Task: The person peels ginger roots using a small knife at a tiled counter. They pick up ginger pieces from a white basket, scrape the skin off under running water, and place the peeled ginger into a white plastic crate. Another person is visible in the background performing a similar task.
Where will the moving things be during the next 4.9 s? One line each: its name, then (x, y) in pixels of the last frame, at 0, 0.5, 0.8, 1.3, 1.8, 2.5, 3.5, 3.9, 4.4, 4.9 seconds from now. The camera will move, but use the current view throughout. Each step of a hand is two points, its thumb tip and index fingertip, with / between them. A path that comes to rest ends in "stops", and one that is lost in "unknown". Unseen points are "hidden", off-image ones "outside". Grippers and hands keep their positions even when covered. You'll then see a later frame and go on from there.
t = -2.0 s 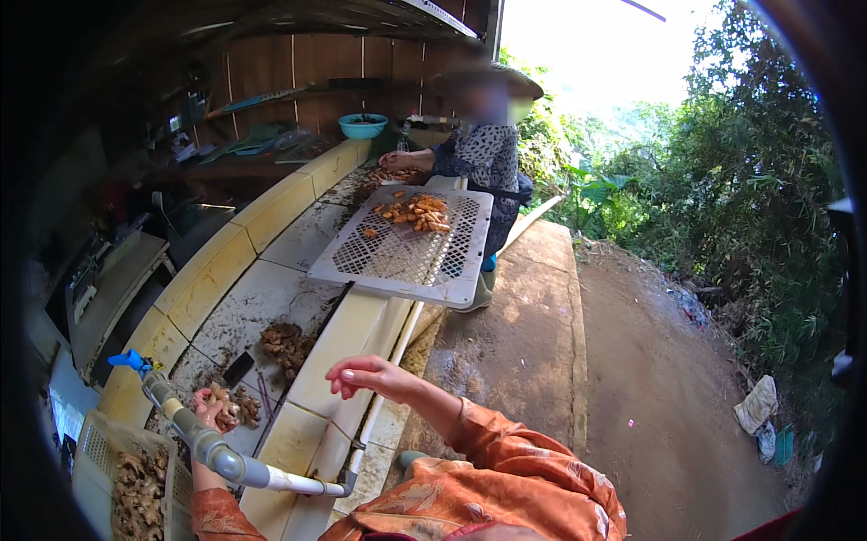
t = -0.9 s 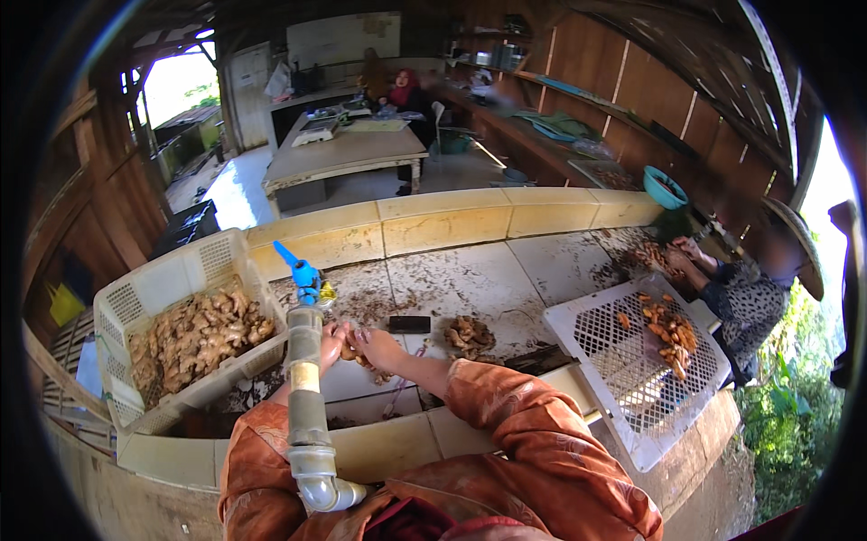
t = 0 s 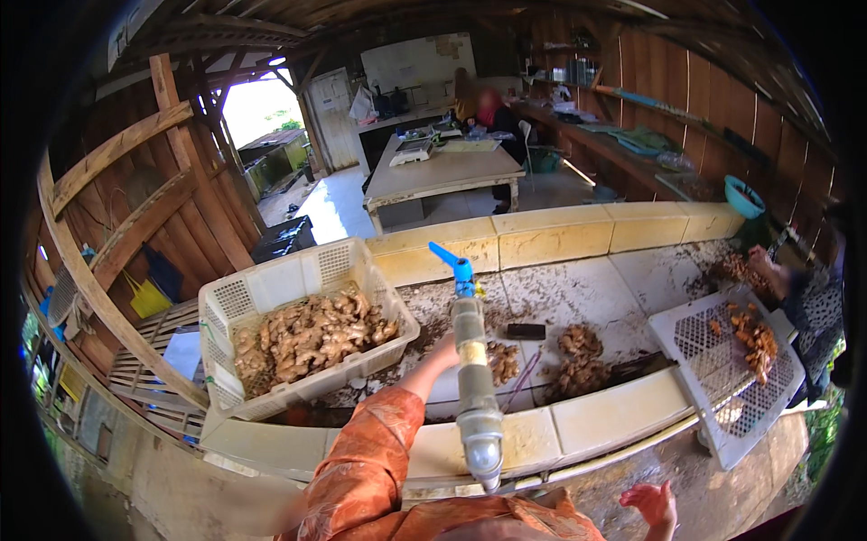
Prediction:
knobby ginger root: hidden hidden hidden hidden hidden (479, 353) (483, 341) (482, 321) (480, 344) (479, 351)
left hand: (483, 351)/(476, 346) (484, 345)/(481, 344) (488, 343)/(484, 340) (496, 351)/(495, 342) (499, 365)/(498, 352) (490, 359)/(489, 352) (459, 329)/(468, 342) (484, 328)/(470, 321) (467, 326)/(474, 337) (478, 337)/(471, 342)
right hand: (666, 481)/(628, 488) (598, 526)/(574, 528) (571, 508)/(553, 511) (605, 503)/(598, 503) (602, 475)/(593, 468) (604, 463)/(592, 453) (478, 311)/(482, 321) (497, 304)/(494, 319) (484, 353)/(483, 328) (484, 347)/(487, 357)

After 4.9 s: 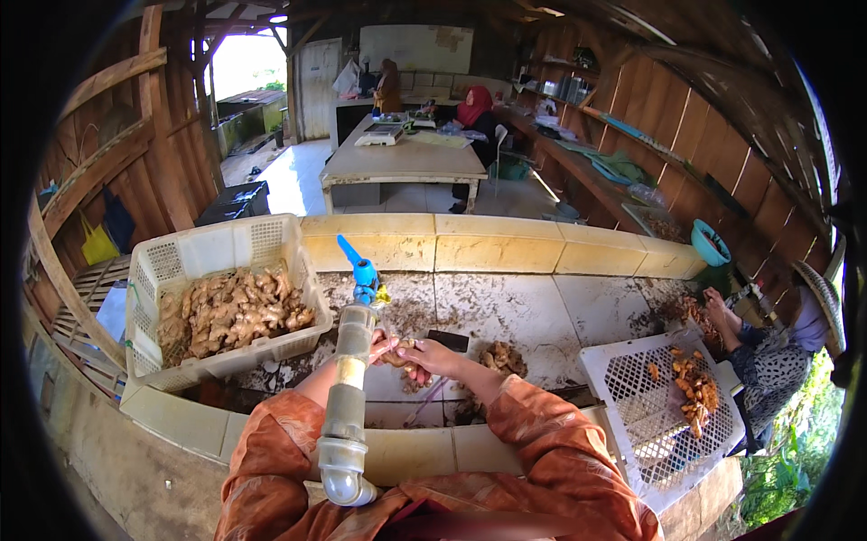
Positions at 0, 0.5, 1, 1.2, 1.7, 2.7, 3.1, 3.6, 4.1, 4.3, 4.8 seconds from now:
left hand: (395, 339)/(389, 342) (397, 341)/(384, 333) (396, 342)/(387, 340) (396, 353)/(393, 345) (389, 338)/(382, 333) (389, 363)/(397, 333) (391, 341)/(390, 338) (388, 337)/(380, 342) (393, 336)/(383, 334) (375, 326)/(370, 330) (392, 326)/(386, 327)
right hand: (398, 351)/(401, 361) (402, 342)/(396, 357) (407, 340)/(399, 352) (399, 351)/(391, 359) (383, 359)/(378, 353) (395, 355)/(391, 349) (396, 340)/(396, 339) (388, 348)/(396, 363) (408, 328)/(390, 340) (391, 341)/(390, 352) (409, 328)/(394, 349)

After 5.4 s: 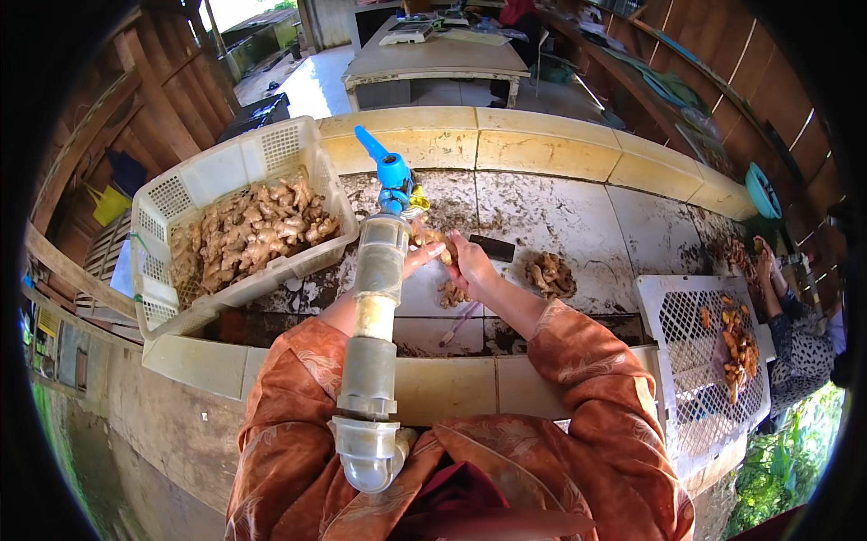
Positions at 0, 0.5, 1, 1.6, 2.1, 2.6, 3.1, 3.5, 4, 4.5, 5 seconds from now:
knobby ginger root: (429, 238) (430, 246) (418, 239) (432, 243) (425, 247) (432, 249) (411, 253) (391, 249) (393, 253) (409, 265) (414, 258)
pink toothbrush: (462, 319) (464, 316) (495, 280) (463, 254) (472, 259) (465, 255) (428, 231) (412, 230) (411, 233) (421, 246) (435, 232)
left hand: (429, 240)/(417, 217) (422, 226)/(426, 233) (407, 224)/(415, 225) (413, 228)/(428, 229) (410, 230)/(424, 231) (424, 233)/(408, 223) (417, 232)/(426, 227) (386, 219)/(393, 228) (383, 220)/(397, 227) (395, 228)/(405, 231) (403, 228)/(407, 227)
right hand: (455, 231)/(442, 257) (479, 305)/(469, 294) (501, 285)/(487, 276) (477, 266)/(476, 262) (494, 264)/(496, 263) (489, 267)/(491, 276) (428, 248)/(429, 243) (416, 255)/(416, 260) (425, 270)/(423, 271) (428, 277)/(432, 274) (427, 258)/(423, 258)

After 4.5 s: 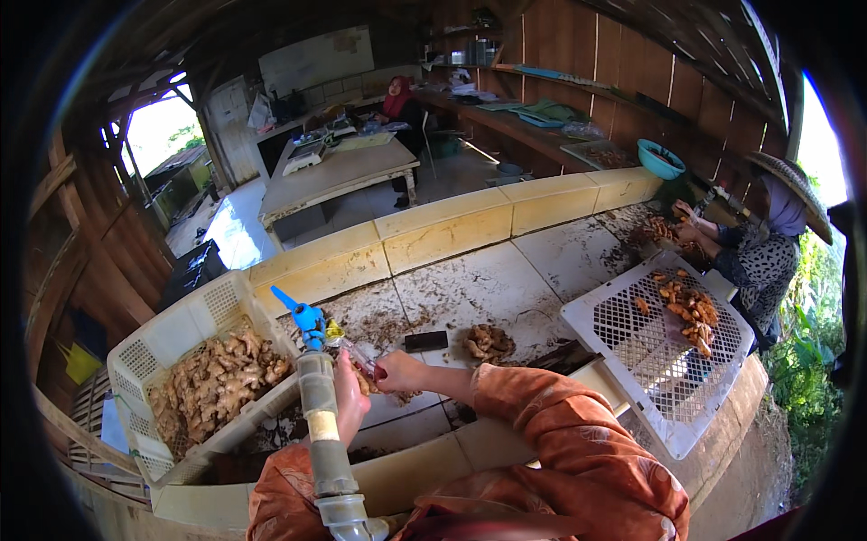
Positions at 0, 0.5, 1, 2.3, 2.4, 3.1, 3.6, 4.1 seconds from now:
knobby ginger root: (362, 380) (362, 373) hidden (371, 340) (371, 340) hidden hidden hidden
pink toothbrush: (363, 361) (370, 346) hidden (369, 331) (373, 332) (388, 348) (447, 312) (448, 320)
left hand: (338, 352)/(348, 352) (344, 351)/(347, 349) (357, 344)/(355, 343) (335, 344)/(344, 343) (338, 340)/(344, 344) (363, 356)/(355, 348) (349, 369)/(338, 357) (411, 391)/(400, 372)
right hand: (379, 386)/(382, 382) (373, 369)/(370, 370) (380, 367)/(372, 367) (376, 353)/(380, 358) (377, 348)/(384, 357) (402, 357)/(401, 357) (459, 312)/(453, 310) (433, 357)/(422, 336)

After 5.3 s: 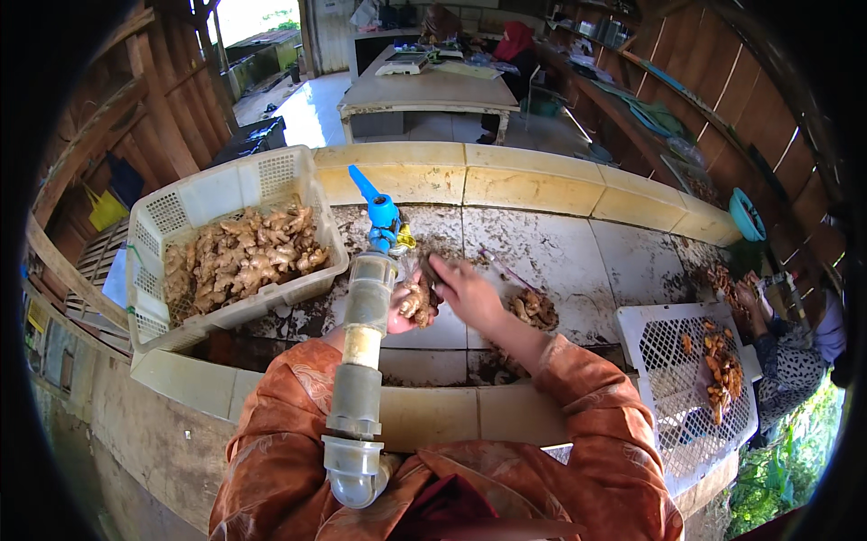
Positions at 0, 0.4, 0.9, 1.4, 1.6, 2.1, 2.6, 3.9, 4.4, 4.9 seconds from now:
cluster of ginger pieces: (417, 300) (414, 301) (409, 282) (410, 265) (418, 275) (429, 290) (426, 288) (415, 281) (428, 297) (424, 302)
black scrub brush: (432, 269) (431, 275) (432, 275) (424, 293) (434, 284) (448, 272) (448, 269) (443, 277) (446, 270) (462, 285)
left hand: (413, 263)/(433, 287) (420, 265)/(435, 289) (403, 249)/(423, 257) (390, 249)/(415, 251) (401, 255)/(428, 268) (420, 265)/(443, 278) (423, 269)/(439, 278) (411, 255)/(424, 253) (415, 264)/(435, 274) (433, 280)/(438, 290)
right hand: (438, 288)/(435, 255) (436, 294)/(430, 265) (438, 295)/(436, 263) (428, 324)/(413, 296) (436, 304)/(424, 276) (441, 286)/(446, 259) (441, 282)/(446, 264) (439, 283)/(442, 256) (434, 287)/(433, 258) (448, 282)/(449, 269)

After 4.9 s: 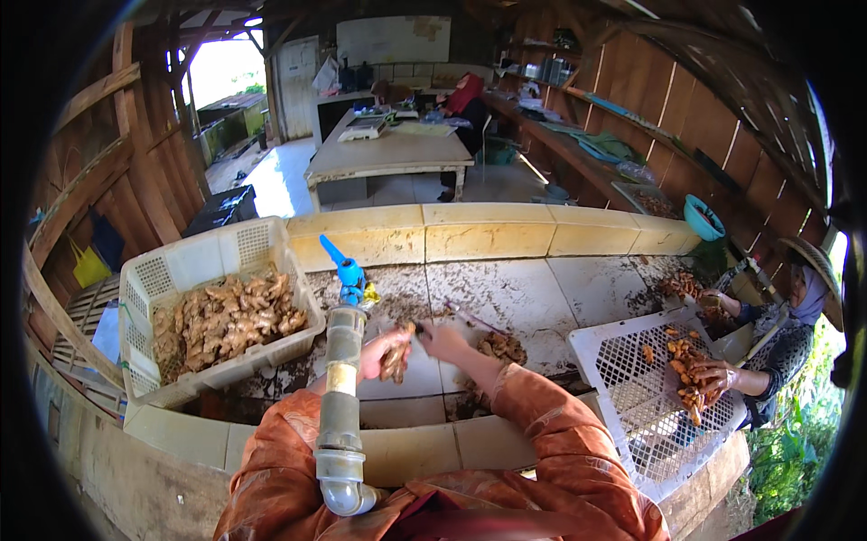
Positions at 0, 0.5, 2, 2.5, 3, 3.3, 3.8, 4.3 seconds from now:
cluster of ginger pieces: (397, 354) (373, 347) (409, 348) (390, 338) (381, 309) (383, 320) (395, 312) (398, 335)
black scrub brush: (425, 331) (379, 345) (433, 353) (420, 365) (397, 333) (391, 345) (396, 337) (405, 319)
left hand: (403, 333)/(410, 343) (370, 333)/(367, 334) (423, 351)/(415, 345) (391, 331)/(400, 326) (364, 299)/(396, 300) (362, 302)/(387, 299) (377, 303)/(404, 305) (385, 308)/(409, 316)
right hand: (418, 335)/(418, 323) (370, 341)/(377, 354) (414, 312)/(419, 320) (431, 367)/(417, 361) (412, 339)/(402, 317) (399, 360)/(385, 335) (407, 337)/(400, 312) (409, 337)/(398, 313)

